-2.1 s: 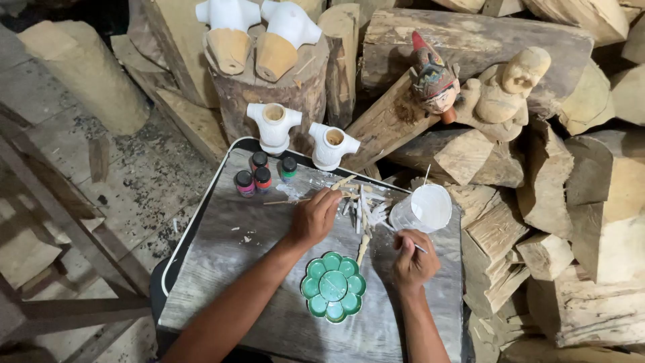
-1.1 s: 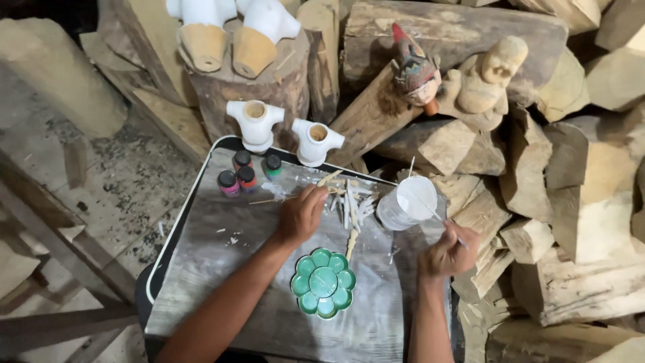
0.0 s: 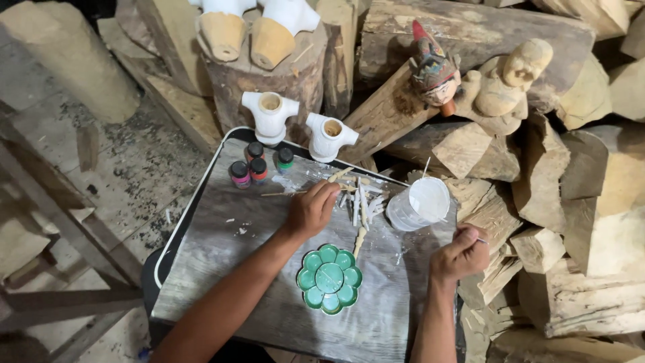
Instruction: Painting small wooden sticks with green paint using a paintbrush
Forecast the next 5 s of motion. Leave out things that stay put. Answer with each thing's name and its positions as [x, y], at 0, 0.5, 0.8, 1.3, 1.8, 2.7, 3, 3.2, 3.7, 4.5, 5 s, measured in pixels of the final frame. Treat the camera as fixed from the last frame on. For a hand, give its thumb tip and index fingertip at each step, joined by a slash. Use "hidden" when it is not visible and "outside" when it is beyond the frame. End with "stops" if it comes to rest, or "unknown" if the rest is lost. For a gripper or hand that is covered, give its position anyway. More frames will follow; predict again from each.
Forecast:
thin paintbrush: [459, 228] [397, 234] [396, 233] [390, 236] [388, 239] [389, 239] [391, 239] stops
right hand: [476, 229]/[457, 228] [403, 242]/[390, 232] [404, 241]/[392, 232] [395, 242]/[384, 235] [389, 245]/[382, 237] [393, 246]/[382, 241] [397, 244]/[386, 239] [404, 250]/[391, 242] [403, 251]/[391, 243] [402, 249]/[390, 242] [399, 245]/[386, 238]

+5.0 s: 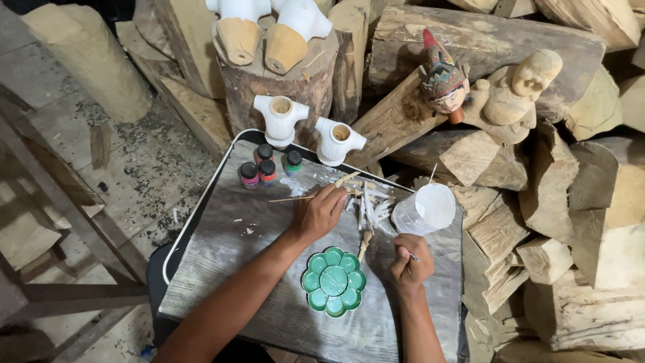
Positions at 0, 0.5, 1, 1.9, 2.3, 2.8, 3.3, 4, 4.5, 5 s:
thin paintbrush: [399, 245] [402, 237] [401, 234] [412, 228] [407, 218] [412, 221] [438, 240] [459, 227] [413, 227] [414, 225]
thin wooden skewer: [309, 198] [308, 197] [308, 197] [314, 197] [318, 199] [323, 203] stops
left hand: [345, 196]/[348, 195] [344, 195]/[346, 194] [344, 194]/[346, 195] [349, 200]/[354, 201] [350, 205]/[355, 205] [352, 209]/[357, 209] [350, 207]/[356, 206] [351, 208]/[358, 206] [351, 210]/[357, 209] [351, 210]/[359, 212]
right hand: [404, 248]/[391, 242] [409, 243]/[397, 233] [409, 239]/[398, 231] [424, 240]/[411, 231] [418, 232]/[408, 223] [427, 235]/[414, 229] [451, 252]/[443, 239] [468, 225]/[461, 223] [419, 240]/[415, 232] [428, 237]/[419, 231]

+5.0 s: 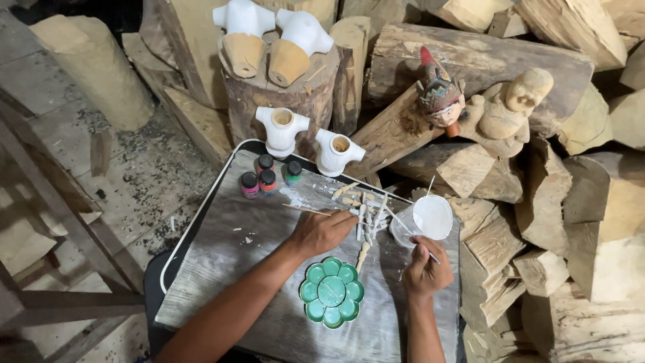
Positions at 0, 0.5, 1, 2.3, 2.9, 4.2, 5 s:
right hand: [426, 247]/[417, 241] [433, 245]/[420, 241] [436, 246]/[423, 242] [431, 248]/[417, 246] [431, 251]/[417, 248] [408, 245]/[401, 242] [412, 244]/[404, 242]

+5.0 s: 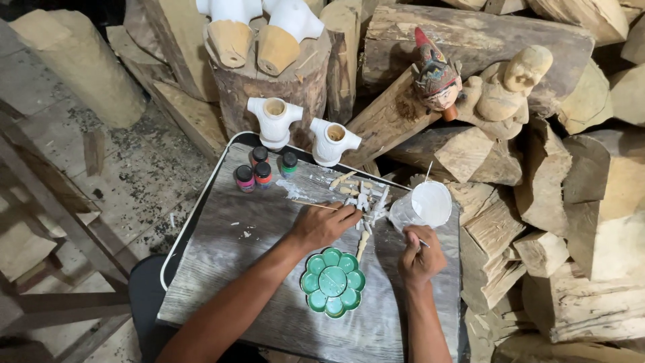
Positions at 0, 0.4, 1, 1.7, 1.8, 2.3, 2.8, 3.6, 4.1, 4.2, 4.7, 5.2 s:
thin wooden skewer: [329, 208] [328, 207] [329, 208] [308, 205] [309, 207] [310, 207] [309, 205] [308, 203] stops
left hand: [351, 215]/[356, 216] [353, 216]/[357, 216] [353, 215]/[357, 216] [347, 204]/[350, 200] [348, 203]/[347, 199] [347, 198]/[342, 198] [344, 198]/[342, 196] [346, 197]/[344, 197] [344, 201]/[347, 198] [345, 201]/[349, 199] stops
right hand: [412, 232]/[404, 230] [415, 232]/[407, 226] [416, 229]/[409, 224] [426, 242]/[414, 234] [420, 242]/[407, 235] [399, 235]/[389, 228] [401, 234]/[389, 233] [413, 234]/[399, 232] [418, 230]/[404, 226] stops

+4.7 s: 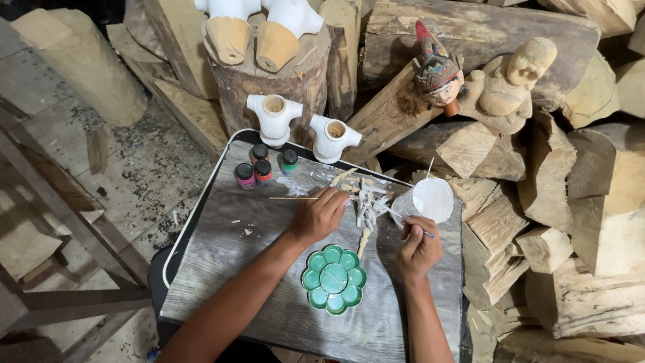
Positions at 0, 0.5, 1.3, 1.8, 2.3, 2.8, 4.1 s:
left hand: [347, 199]/[352, 197] [348, 200]/[353, 199] [349, 200]/[353, 199] [347, 200]/[351, 199] [347, 200]/[352, 199] [347, 201]/[352, 198] [336, 188]/[339, 188]
right hand: [422, 224]/[408, 222] [417, 224]/[403, 223] [419, 226]/[405, 227] [418, 226]/[404, 226] [407, 231]/[396, 229] [405, 231]/[394, 228] [413, 234]/[397, 231]

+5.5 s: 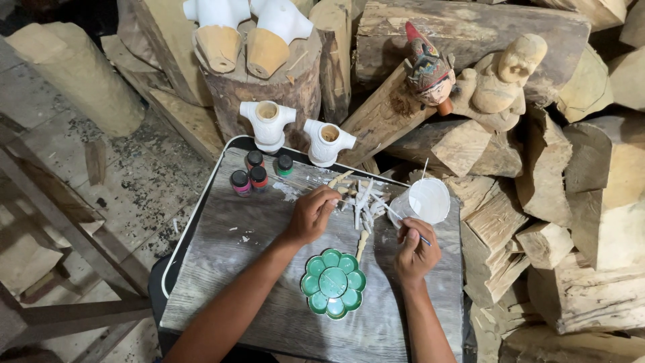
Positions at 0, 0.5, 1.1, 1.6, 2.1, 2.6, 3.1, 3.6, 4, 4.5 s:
thin paintbrush: [405, 223] [402, 222] [398, 219] [424, 227] [436, 216] [427, 238] [397, 235] [401, 239] [402, 244] [406, 228]
thin wooden skewer: [307, 191] [306, 189] [312, 188] [311, 189] [311, 185] [317, 189] stops
right hand: [417, 228]/[405, 222] [411, 225]/[401, 220] [412, 229]/[402, 222] [437, 242]/[429, 230] [441, 213]/[436, 218] [434, 248]/[427, 236] [401, 243]/[395, 235] [407, 247]/[398, 238] [410, 249]/[398, 240] [416, 237]/[405, 229]

